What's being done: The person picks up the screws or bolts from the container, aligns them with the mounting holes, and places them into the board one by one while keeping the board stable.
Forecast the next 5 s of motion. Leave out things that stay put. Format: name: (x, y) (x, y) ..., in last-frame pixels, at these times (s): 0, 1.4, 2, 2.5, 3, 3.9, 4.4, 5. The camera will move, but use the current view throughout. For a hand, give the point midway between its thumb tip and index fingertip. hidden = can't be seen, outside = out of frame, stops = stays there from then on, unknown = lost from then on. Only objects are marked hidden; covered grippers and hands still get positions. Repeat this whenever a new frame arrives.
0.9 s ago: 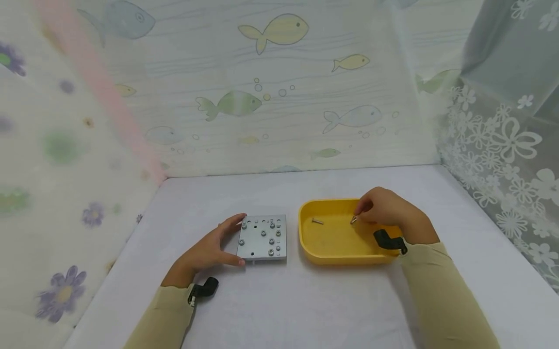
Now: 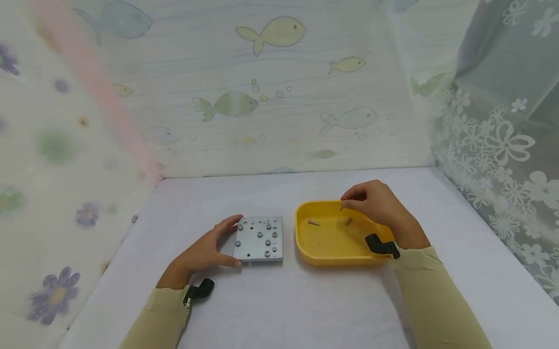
small silver screw: (341, 207) (288, 208) (268, 222) (262, 231) (253, 242) (246, 252) (245, 255) hidden
right hand: (339, 203) (287, 206) (268, 219) (259, 227) (250, 238) (243, 247) (240, 251) (241, 254)

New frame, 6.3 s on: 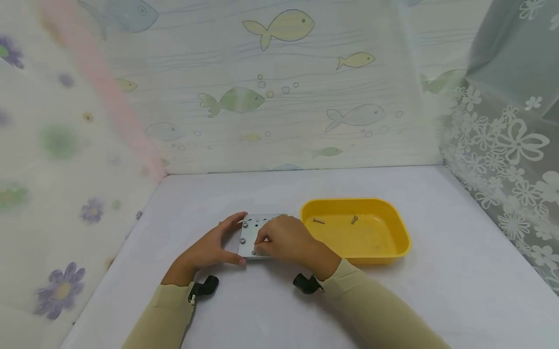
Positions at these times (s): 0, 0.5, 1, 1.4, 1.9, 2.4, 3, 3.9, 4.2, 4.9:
small silver screw: (319, 221) (319, 221) (319, 221) (319, 221) (316, 221) hidden hidden hidden (307, 209) (302, 205)
right hand: (254, 248) (273, 229) (295, 219) (305, 219) (313, 222) (309, 223) (308, 224) (306, 217) (306, 211) (299, 200)

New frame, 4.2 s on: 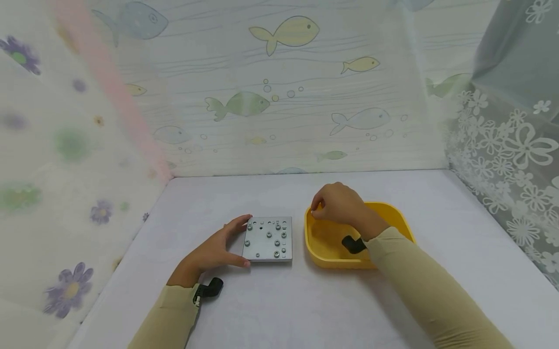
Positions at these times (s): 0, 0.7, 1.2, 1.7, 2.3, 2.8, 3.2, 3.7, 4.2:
small silver screw: (312, 212) (306, 208) (290, 203) (270, 211) (260, 225) (259, 227) (259, 227) (260, 229) hidden
right hand: (310, 214) (303, 202) (288, 201) (267, 209) (258, 220) (256, 222) (257, 222) (258, 226) (259, 228)

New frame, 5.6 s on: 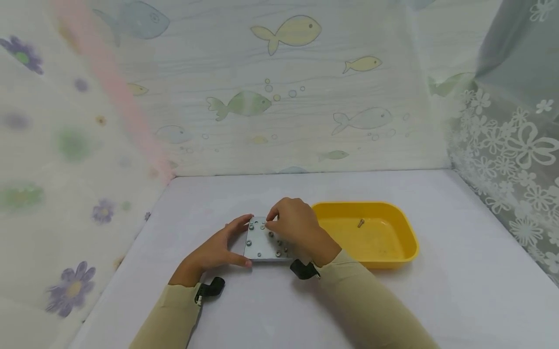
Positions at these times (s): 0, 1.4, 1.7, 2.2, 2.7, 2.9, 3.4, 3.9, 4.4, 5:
small silver screw: (361, 223) (361, 223) (361, 223) (361, 224) (360, 225) (357, 225) (352, 220) (344, 211) (328, 201) (302, 197)
right hand: (265, 223) (345, 214) (354, 218) (361, 222) (361, 227) (358, 227) (353, 220) (345, 210) (329, 201) (304, 197)

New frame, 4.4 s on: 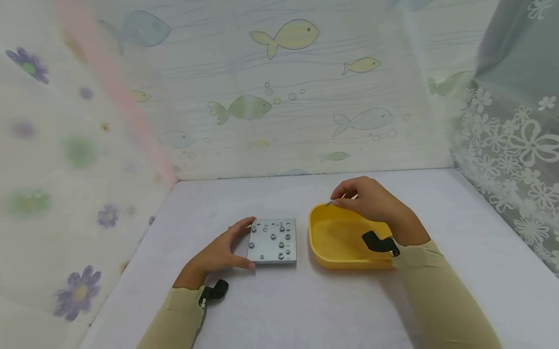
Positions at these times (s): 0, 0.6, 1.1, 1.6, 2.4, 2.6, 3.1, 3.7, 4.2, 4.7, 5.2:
small silver screw: (329, 203) (304, 199) (289, 210) (287, 220) (287, 222) (287, 222) hidden hidden hidden hidden hidden
right hand: (331, 203) (306, 199) (289, 209) (286, 218) stops

